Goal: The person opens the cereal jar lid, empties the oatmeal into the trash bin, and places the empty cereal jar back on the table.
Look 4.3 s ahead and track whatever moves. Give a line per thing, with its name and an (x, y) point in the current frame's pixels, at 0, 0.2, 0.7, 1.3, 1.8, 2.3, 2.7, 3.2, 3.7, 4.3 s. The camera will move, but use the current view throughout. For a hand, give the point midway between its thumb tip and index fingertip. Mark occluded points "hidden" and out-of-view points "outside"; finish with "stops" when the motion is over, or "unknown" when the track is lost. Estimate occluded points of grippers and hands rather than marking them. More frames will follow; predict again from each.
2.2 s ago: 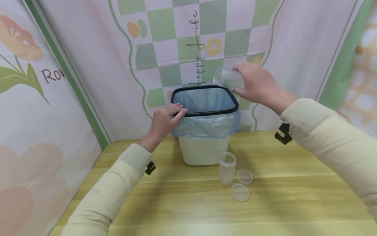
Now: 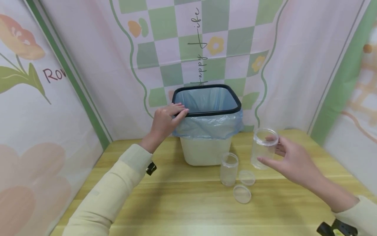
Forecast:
clear plastic jar: (263, 148) (260, 157) (244, 178) (223, 197) (213, 190) (209, 185) stops
right hand: (269, 150) (265, 159) (249, 180) (227, 195) (219, 191) (215, 187) (214, 185) (214, 186) (215, 186) (220, 181)

